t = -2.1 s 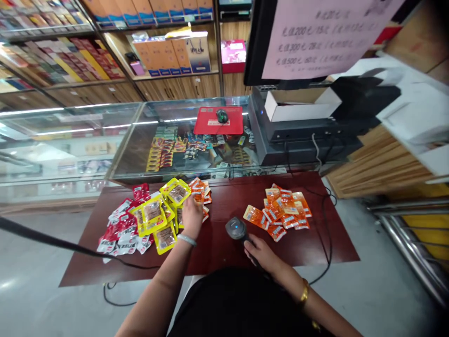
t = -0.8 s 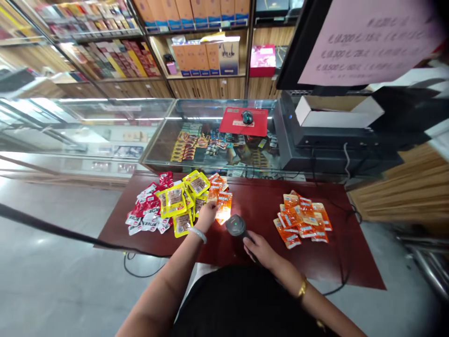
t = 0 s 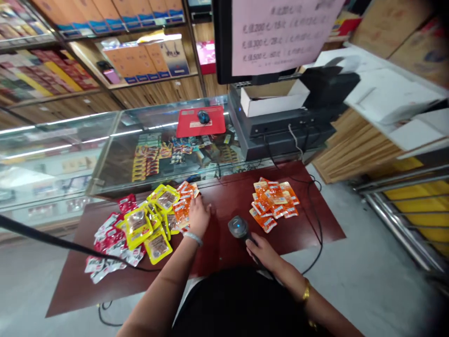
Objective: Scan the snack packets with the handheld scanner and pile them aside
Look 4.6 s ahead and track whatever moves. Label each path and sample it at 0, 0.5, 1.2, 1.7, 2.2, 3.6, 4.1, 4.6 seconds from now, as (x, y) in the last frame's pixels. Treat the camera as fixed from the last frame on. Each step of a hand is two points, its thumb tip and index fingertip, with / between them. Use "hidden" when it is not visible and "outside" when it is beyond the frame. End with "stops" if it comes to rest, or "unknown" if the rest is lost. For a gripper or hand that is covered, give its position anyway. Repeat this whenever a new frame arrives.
black handheld barcode scanner: (241, 231) (266, 235) (222, 227) (204, 240) (222, 237) (263, 235) (213, 234) (204, 240)
orange snack packet: hidden (263, 199) (215, 221) (186, 224) (180, 225) (180, 225) (180, 225) hidden
orange snack packet: hidden hidden hidden hidden hidden (254, 196) (206, 224) (181, 222)
left hand: (209, 206)/(204, 198) (259, 203)/(257, 199) (213, 227)/(210, 229) (185, 228)/(185, 230) (185, 235)/(171, 228) (246, 195)/(245, 196) (200, 226)/(199, 227) (175, 226)/(172, 225)
right hand: (245, 240)/(246, 245) (271, 243)/(265, 247) (226, 235)/(230, 240) (208, 249)/(213, 252) (230, 246)/(235, 251) (266, 243)/(261, 244) (217, 243)/(220, 246) (207, 252)/(214, 254)

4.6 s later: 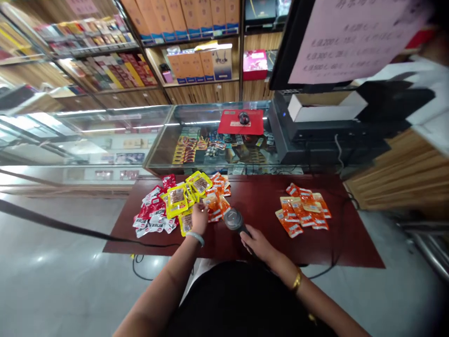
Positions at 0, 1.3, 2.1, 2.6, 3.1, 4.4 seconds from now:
black handheld barcode scanner: (236, 223) hidden (222, 224) (243, 231) (296, 240) (231, 224)
orange snack packet: hidden (280, 209) (215, 206) (212, 197) hidden hidden
orange snack packet: hidden hidden (289, 223) (289, 223) (289, 223) (215, 199)
left hand: (206, 207)/(204, 206) (275, 205)/(274, 201) (212, 206)/(214, 206) (203, 203)/(200, 198) (279, 221)/(284, 212) (213, 207)/(213, 211)

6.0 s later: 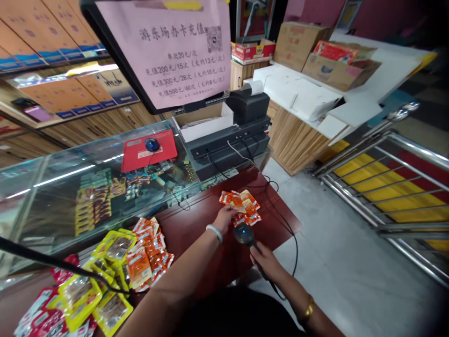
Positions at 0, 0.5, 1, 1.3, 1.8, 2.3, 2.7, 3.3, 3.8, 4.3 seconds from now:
black handheld barcode scanner: (246, 238) (189, 258) (162, 275) (198, 254) (247, 239) (251, 236) (222, 240) (156, 280) (172, 272) (228, 239)
orange snack packet: (237, 203) (176, 234) (140, 254) (128, 251) (128, 251) (128, 251) (128, 251) hidden hidden hidden
orange snack packet: hidden (235, 220) (235, 220) (235, 220) (235, 220) (235, 213) (209, 231) (138, 273) (112, 281) (123, 271)
left hand: (239, 209)/(234, 211) (172, 253)/(168, 257) (132, 271)/(129, 278) (147, 250)/(141, 262) (238, 224)/(235, 230) (238, 217)/(232, 220) (209, 233)/(203, 239) (150, 268)/(146, 277) (128, 271)/(122, 272) (217, 223)/(216, 217)
right hand: (249, 246)/(249, 251) (193, 267)/(202, 270) (164, 285)/(177, 286) (200, 263)/(210, 268) (250, 247)/(250, 252) (254, 243)/(252, 247) (225, 249)/(231, 255) (157, 291)/(170, 289) (174, 283)/(186, 284) (230, 248)/(233, 253)

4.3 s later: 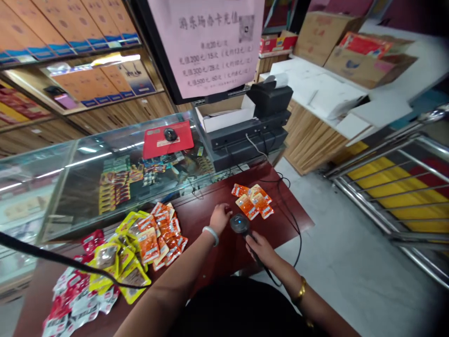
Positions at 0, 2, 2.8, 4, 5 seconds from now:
black handheld barcode scanner: (242, 227) (194, 246) (257, 219) (177, 256) (220, 233)
orange snack packet: hidden (232, 199) (250, 189) (157, 251) hidden
right hand: (245, 235)/(246, 241) (197, 255)/(205, 259) (259, 225)/(260, 233) (178, 265)/(186, 266) (223, 242)/(229, 248)

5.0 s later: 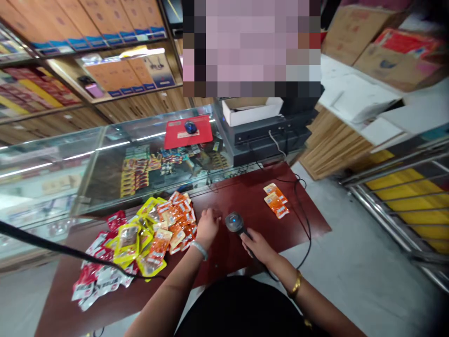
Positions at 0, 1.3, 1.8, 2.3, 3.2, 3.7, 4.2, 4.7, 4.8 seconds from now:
black handheld barcode scanner: (236, 226) (246, 231) (200, 248) (184, 257) (237, 230) (290, 217) (288, 222) (235, 236) (227, 239)
orange snack packet: (277, 206) (239, 212) (192, 232) (174, 233) hidden hidden hidden hidden hidden
orange snack packet: (276, 193) (276, 193) (276, 193) (276, 193) (276, 193) (278, 195) (259, 209) (217, 214) (210, 218)
left hand: (218, 217)/(216, 211) (231, 210)/(233, 211) (184, 231)/(187, 227) (171, 235)/(174, 234) (214, 210)/(212, 202) (279, 195)/(283, 189) (260, 202)/(258, 202) (212, 208)/(211, 210) (205, 211)/(204, 214)
right hand: (240, 234)/(244, 241) (250, 239)/(254, 247) (203, 258)/(206, 258) (187, 269)/(192, 267) (242, 239)/(244, 244) (295, 224)/(288, 227) (293, 228)/(286, 232) (240, 244)/(242, 250) (232, 247)/(235, 252)

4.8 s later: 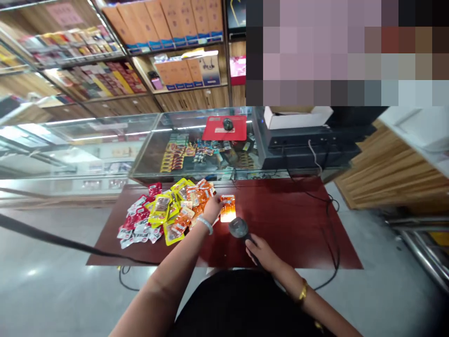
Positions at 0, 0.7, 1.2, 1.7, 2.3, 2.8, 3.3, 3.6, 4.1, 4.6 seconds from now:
black handheld barcode scanner: (241, 231) (222, 230) (242, 224) (258, 219) (274, 218) (273, 221) (258, 226) (266, 229) (283, 228) (273, 227)
orange snack packet: (228, 209) (218, 205) (226, 204) (243, 195) (263, 194) (277, 194) stops
orange snack packet: hidden hidden hidden (234, 214) (234, 214) (234, 214) (228, 223) (250, 209) (267, 206) (276, 205)
left hand: (225, 201)/(223, 204) (194, 201)/(191, 196) (224, 203)/(224, 199) (240, 193)/(240, 195) (261, 192)/(260, 195) (250, 200)/(248, 195) (222, 221)/(222, 212) (241, 205)/(243, 204) (257, 200)/(258, 199) (242, 201)/(240, 193)
right hand: (245, 240)/(246, 247) (225, 237)/(224, 236) (245, 231)/(244, 236) (262, 225)/(261, 233) (276, 225)/(276, 232) (277, 227)/(276, 234) (261, 234)/(261, 240) (269, 238)/(268, 244) (287, 236)/(284, 243) (276, 236)/(276, 243)

